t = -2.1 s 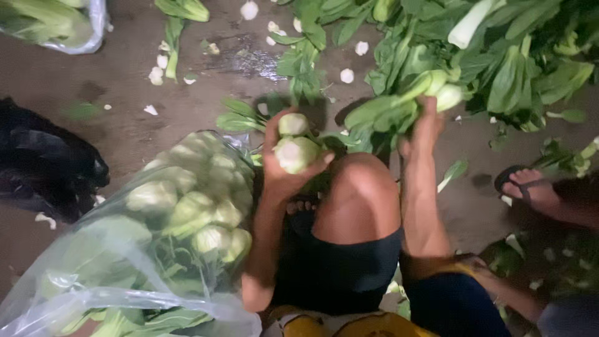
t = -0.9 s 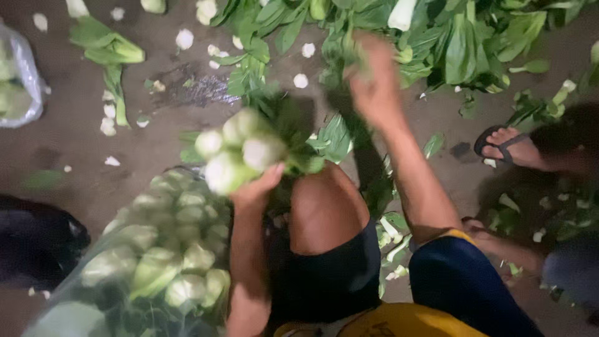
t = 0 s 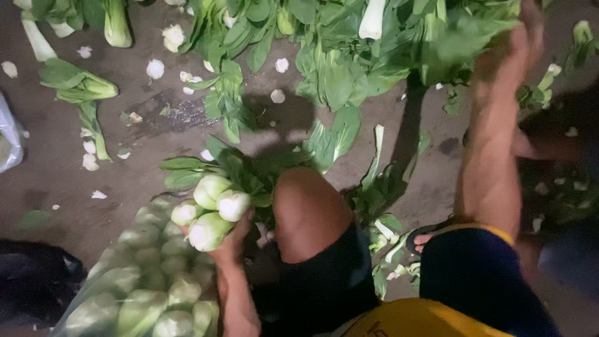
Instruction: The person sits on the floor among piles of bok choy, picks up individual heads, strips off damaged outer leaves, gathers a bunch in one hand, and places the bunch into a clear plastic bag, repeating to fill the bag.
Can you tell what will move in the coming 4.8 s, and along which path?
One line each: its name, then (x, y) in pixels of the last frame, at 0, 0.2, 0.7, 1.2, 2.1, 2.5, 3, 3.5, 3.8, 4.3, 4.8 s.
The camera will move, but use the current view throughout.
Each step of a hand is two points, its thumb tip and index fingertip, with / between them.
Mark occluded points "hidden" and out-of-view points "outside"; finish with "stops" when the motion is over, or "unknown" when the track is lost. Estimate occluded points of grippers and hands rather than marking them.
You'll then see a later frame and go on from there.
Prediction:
large clear plastic bag of bok choy: (150, 281) (150, 281) (150, 281) (150, 281) (150, 281) (150, 281) (150, 281) (150, 281) (150, 281) (150, 281) (155, 247)
large bunch of bok choy: (213, 211) (211, 212) (210, 204) (225, 193) (221, 229) (227, 228) (236, 216) outside outside outside (122, 314)
bok choy head: (473, 33) (466, 13) (390, 90) (378, 75) hidden hidden hidden hidden hidden hidden hidden
thick bok choy head: hidden hidden hidden hidden hidden (325, 102) (406, 131) outside outside outside hidden
left hand: (251, 205)/(200, 200) (253, 205)/(200, 201) (246, 198)/(188, 198) (261, 200)/(215, 178) (259, 238)/(247, 214) (272, 240)/(260, 215) (292, 243)/(275, 208) outside/(150, 306) outside outside outside/(155, 306)
right hand: (514, 24)/(537, 4) (459, 12)/outside (385, 108)/(399, 73) (375, 78)/(395, 42) (292, 51)/(332, 22) (315, 115)/(342, 73) (398, 151)/(413, 92) outside outside outside (75, 313)/(112, 294)

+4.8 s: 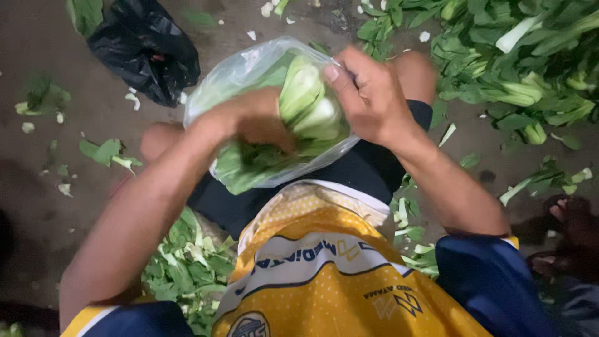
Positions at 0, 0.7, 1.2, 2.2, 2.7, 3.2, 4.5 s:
large clear plastic bag of bok choy: (271, 112) (262, 120) (241, 113) (118, 27) outside outside hidden
large bunch of bok choy: (299, 108) (291, 102) (265, 101) hidden hidden hidden hidden
left hand: (294, 153)/(310, 121) (307, 81)/(299, 60) (314, 120)/(298, 75) outside outside unknown
right hand: (336, 66)/(343, 77) (336, 46)/(340, 59) (330, 120)/(357, 86) (14, 58)/(42, 49) outside outside (392, 13)/(392, 11)

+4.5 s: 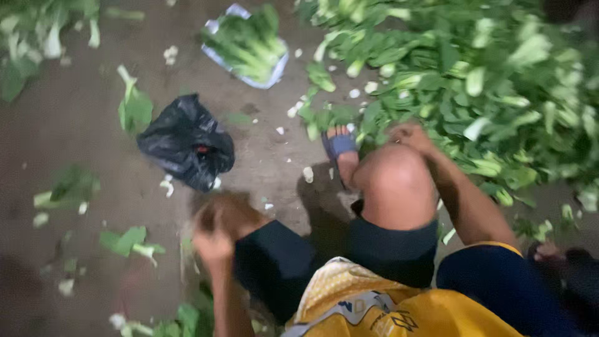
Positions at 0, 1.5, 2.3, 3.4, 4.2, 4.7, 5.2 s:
clear plastic bag with rolled rim: (247, 49) (247, 49) (247, 49) (259, 43) (292, 141) (285, 143) (294, 139)
leafy bunch of bok choy: (247, 42) (250, 9) (199, 0) hidden hidden hidden hidden
small bok choy head: hidden hidden hidden (280, 52) (329, 137) (330, 138) (340, 144)
left hand: (221, 217)/(210, 205) (275, 56)/(231, 33) (198, 29)/(181, 3) (266, 84)/(267, 69) (275, 137)/(255, 116) (248, 140)/(247, 131) (251, 124)/(247, 117)
right hand: (379, 133)/(377, 131) (278, 18)/(287, 13) (244, 63)/(243, 33) (271, 63)/(273, 44) (321, 146)/(334, 132) (324, 149)/(330, 135) (335, 155)/(345, 141)

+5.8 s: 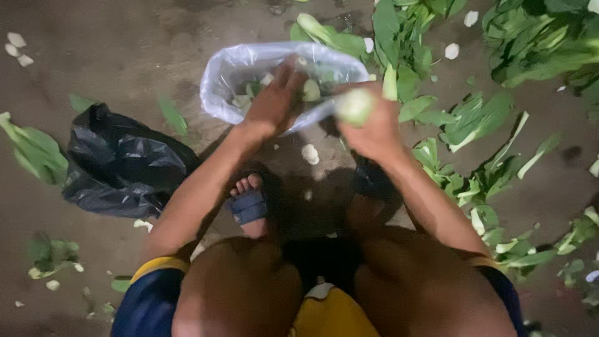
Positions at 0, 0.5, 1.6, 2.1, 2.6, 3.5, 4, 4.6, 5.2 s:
clear plastic bag with rolled rim: (281, 84) (267, 93) (267, 93) (267, 93) (267, 93) (267, 93) (267, 93) (267, 93) (281, 79)
small bok choy head: (355, 107) (402, 104) (407, 119) (452, 104) (452, 104) (452, 104) hidden hidden hidden
small leafy bok choy head: (309, 90) (321, 89) (389, 121) hidden hidden hidden hidden hidden hidden
bunch of three bok choy heads: hidden hidden hidden (460, 20) (395, 95) (356, 83) (378, 81) (338, 86) (253, 77)
long bok choy head: hidden hidden hidden hidden hidden hidden (582, 44) (361, 58) (261, 57)
left hand: (307, 101)/(306, 69) (311, 109)/(317, 71) (398, 137)/(382, 136) (446, 69)/(470, 10) (418, 112)/(408, 82) (372, 94)/(352, 67) (394, 95)/(376, 63) (353, 110)/(320, 81) (229, 98)/(197, 85)
right hand: (343, 106)/(358, 78) (375, 111)/(403, 83) outside (461, 70)/(499, 18) outside outside outside (337, 118)/(357, 28) (277, 111)/(264, 27)

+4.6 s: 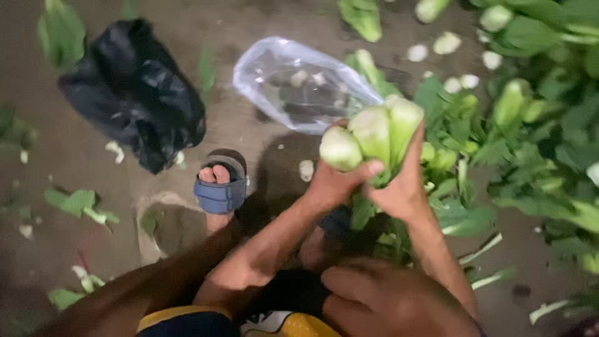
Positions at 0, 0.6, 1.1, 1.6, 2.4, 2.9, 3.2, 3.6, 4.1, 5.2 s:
clear plastic bag with rolled rim: (301, 86) (322, 106) (308, 110) (288, 101) (284, 106) (284, 98) (281, 97) (279, 97) (274, 98) (280, 117)
bunch of three bok choy heads: (373, 139) (293, 85) (287, 79) (256, 107) (265, 126) (258, 114) (245, 118) (245, 116) (252, 109) (261, 140)
long bok choy head: (402, 126) (316, 78) (319, 71) (274, 95) (261, 93) (254, 92) (244, 94) (254, 93) (250, 97) hidden
left hand: (374, 166)/(358, 126) (268, 96)/(248, 70) (263, 104)/(258, 89) (247, 69)/(252, 69) (263, 84)/(264, 64) (259, 131)/(241, 140) (263, 142)/(241, 138) (246, 137)/(234, 135) (250, 151)/(232, 134) (231, 88)/(218, 94)
right hand: (356, 165)/(414, 102) (304, 130)/(334, 56) (301, 120)/(323, 50) (291, 142)/(276, 77) (278, 106)/(264, 84) (265, 108)/(257, 77) (263, 105)/(239, 88) (260, 123)/(236, 105) (277, 155)/(257, 142) (267, 129)/(259, 121)

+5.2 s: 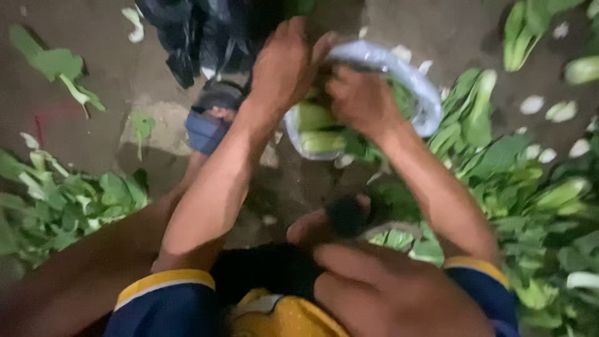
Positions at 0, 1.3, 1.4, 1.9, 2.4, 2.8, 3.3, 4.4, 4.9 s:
clear plastic bag with rolled rim: (363, 101) (380, 132) (379, 128) (377, 135) (359, 136) stops
bunch of three bok choy heads: (332, 117) (367, 130) (368, 128) (361, 124) (345, 135) stops
pair of bok choy heads: hidden hidden hidden hidden (516, 309) (516, 309) (488, 288) (431, 245) (440, 258)
left hand: (328, 34)/(307, 30) (360, 145)/(394, 114) (362, 143)/(392, 107) (345, 152)/(379, 115) (331, 180)/(358, 189) (380, 201)/(402, 198) (379, 212)/(400, 210) (439, 282)/(460, 266) (455, 319)/(476, 287)
right hand: (332, 98)/(329, 85) (425, 161)/(431, 150) (418, 161)/(428, 156) (427, 155)/(433, 140) (429, 233)/(459, 231) (557, 231)/(569, 240) unknown

